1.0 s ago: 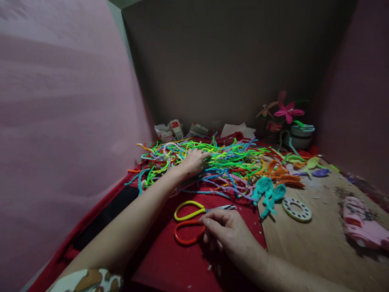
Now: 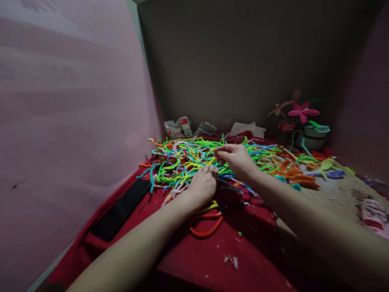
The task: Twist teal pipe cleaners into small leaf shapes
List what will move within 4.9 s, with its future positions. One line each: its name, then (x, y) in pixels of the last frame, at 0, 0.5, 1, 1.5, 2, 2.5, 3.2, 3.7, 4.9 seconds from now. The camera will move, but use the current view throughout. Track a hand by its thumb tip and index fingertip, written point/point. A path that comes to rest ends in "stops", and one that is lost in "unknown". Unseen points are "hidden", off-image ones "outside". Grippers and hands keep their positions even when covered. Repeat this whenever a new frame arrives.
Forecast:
teal pipe cleaner: hidden (208, 159) (227, 148) (230, 134) (220, 154) (214, 161) (199, 180) (220, 156) (203, 168)
left hand: (214, 179)/(218, 173) (213, 179)/(216, 172) (211, 177)/(214, 170) (215, 174)/(217, 163) (208, 164)/(205, 171) (180, 143)/(179, 150) (170, 141)/(168, 146) (191, 149)/(195, 146) (201, 154)/(206, 154)
right hand: (219, 155)/(212, 154) (206, 157)/(208, 160) (229, 145)/(228, 145) (243, 128)/(243, 125) (232, 156)/(235, 162) (242, 174)/(242, 183) (226, 202)/(225, 212) (238, 190)/(233, 197) (235, 203)/(232, 205)

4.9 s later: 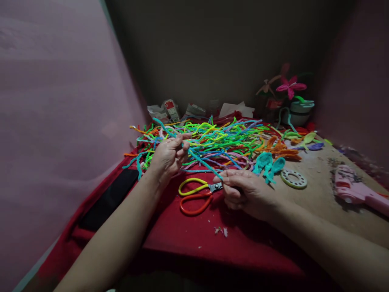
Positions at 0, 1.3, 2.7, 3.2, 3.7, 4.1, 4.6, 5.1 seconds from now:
scissors with red and yellow handles: (205, 191) (206, 190) (200, 177) (201, 178) (204, 179) (204, 177) (206, 175) (202, 179)
teal pipe cleaner: (188, 151) (205, 147) (206, 150) (206, 152) (206, 152) stops
left hand: (187, 136)/(192, 137) (204, 190)/(204, 191) (188, 184)/(199, 170) (188, 187)/(199, 175) (194, 189)/(202, 178) (194, 186)/(204, 174) (198, 186)/(207, 168) (193, 185)/(199, 171)
right hand: (222, 181)/(219, 183) (236, 162)/(233, 165) (232, 167)/(233, 173) (232, 169)/(235, 178) (232, 169)/(236, 178) (230, 173)/(232, 179) (230, 169)/(232, 175) (233, 169)/(234, 178)

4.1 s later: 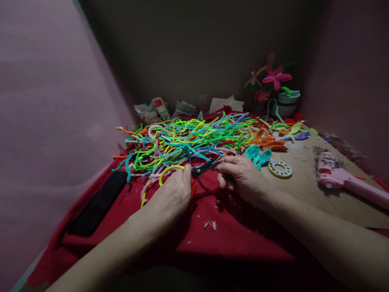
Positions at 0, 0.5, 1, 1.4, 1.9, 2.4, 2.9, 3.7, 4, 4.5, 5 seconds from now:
scissors with red and yellow handles: (193, 174) (194, 172) (191, 176) (191, 177) (190, 177) (193, 190) stops
teal pipe cleaner: (191, 151) (191, 151) (191, 152) (192, 153) (193, 152) (161, 120) (162, 143) (214, 155) (216, 159) (217, 153) (219, 141)
left hand: (182, 183)/(193, 171) (187, 183)/(195, 165) (182, 183)/(188, 168) (179, 185)/(191, 172) (179, 190)/(191, 174) (198, 173)/(200, 165) (164, 136)/(166, 140) (219, 169)/(223, 169) (212, 157)/(212, 162) (219, 150)/(217, 157) (228, 150)/(225, 155)
right hand: (216, 168)/(219, 174) (216, 165)/(218, 171) (218, 165)/(219, 174) (217, 170)/(218, 177) (217, 166)/(223, 172) (219, 159)/(223, 164) (209, 173)/(220, 181) (214, 176)/(206, 153) (223, 156)/(214, 163) (221, 155)/(220, 156) (219, 157)/(217, 167)

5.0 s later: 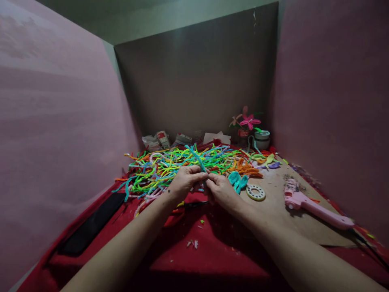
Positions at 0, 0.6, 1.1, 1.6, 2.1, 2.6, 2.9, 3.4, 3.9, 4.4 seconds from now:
teal pipe cleaner: (203, 168) (196, 177) (197, 174) (200, 166) (189, 174) (195, 175) (194, 173) (194, 175) (191, 177) (194, 180)
left hand: (209, 175)/(208, 179) (199, 178)/(196, 186) (201, 180)/(203, 181) (206, 169)/(201, 176) (187, 162)/(183, 166) (198, 179)/(195, 185) (197, 178)/(195, 183) (198, 175)/(195, 181) (179, 210)/(179, 211) unknown
right hand: (203, 180)/(202, 188) (197, 190)/(196, 200) (201, 187)/(200, 188) (206, 178)/(206, 184) (196, 188)/(199, 194) (198, 187)/(202, 195) (198, 186)/(200, 193) (201, 183)/(200, 186) (204, 183)/(204, 186) (206, 181)/(205, 184)

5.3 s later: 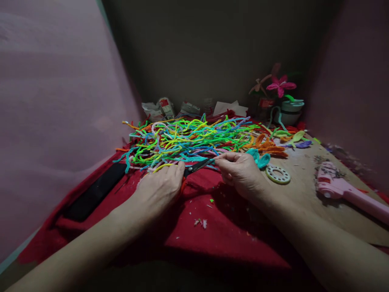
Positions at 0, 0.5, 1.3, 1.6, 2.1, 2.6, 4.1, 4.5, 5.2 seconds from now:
scissors with red and yellow handles: (184, 173) (183, 173) (183, 178) (184, 178) (184, 178) (175, 174) (180, 183) stops
teal pipe cleaner: (199, 160) (198, 163) (198, 167) (199, 169) (199, 170) (205, 150) (212, 160) (213, 158) (208, 163)
left hand: (172, 179)/(178, 174) (170, 180)/(180, 173) (171, 186)/(177, 181) (172, 188)/(178, 182) (173, 185)/(179, 184) (167, 180)/(174, 178) (215, 153)/(203, 159) (217, 153)/(205, 165) (205, 171)/(201, 177)
right hand: (214, 161)/(219, 167) (214, 164)/(215, 167) (215, 169)/(223, 170) (214, 170)/(222, 170) (214, 172)/(221, 172) (219, 156)/(224, 158) (214, 163)/(208, 166) (213, 165)/(212, 168) (214, 174)/(213, 183)

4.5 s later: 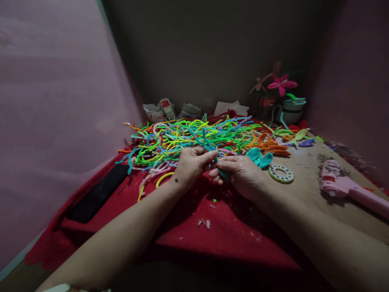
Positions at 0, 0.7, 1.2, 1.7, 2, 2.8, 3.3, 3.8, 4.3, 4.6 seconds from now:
teal pipe cleaner: (215, 157) (210, 163) (207, 161) (206, 166) (208, 169) (208, 162) (210, 169) (211, 169) (213, 177) (214, 177)
left hand: (219, 153)/(208, 164) (208, 171)/(204, 177) (212, 158)/(209, 161) (210, 168)/(209, 169) (215, 167)/(206, 172) (210, 164)/(204, 170) (210, 165)/(205, 170) (213, 163)/(209, 169) (215, 159)/(212, 162) (218, 159)/(212, 168)
right hand: (216, 165)/(215, 167) (217, 174)/(216, 183) (217, 165)/(215, 174) (212, 170)/(215, 179) (216, 172)/(217, 183) (215, 165)/(209, 166) (214, 168)/(208, 175) (211, 169)/(212, 179) (209, 171)/(214, 178) (208, 172)/(212, 182)

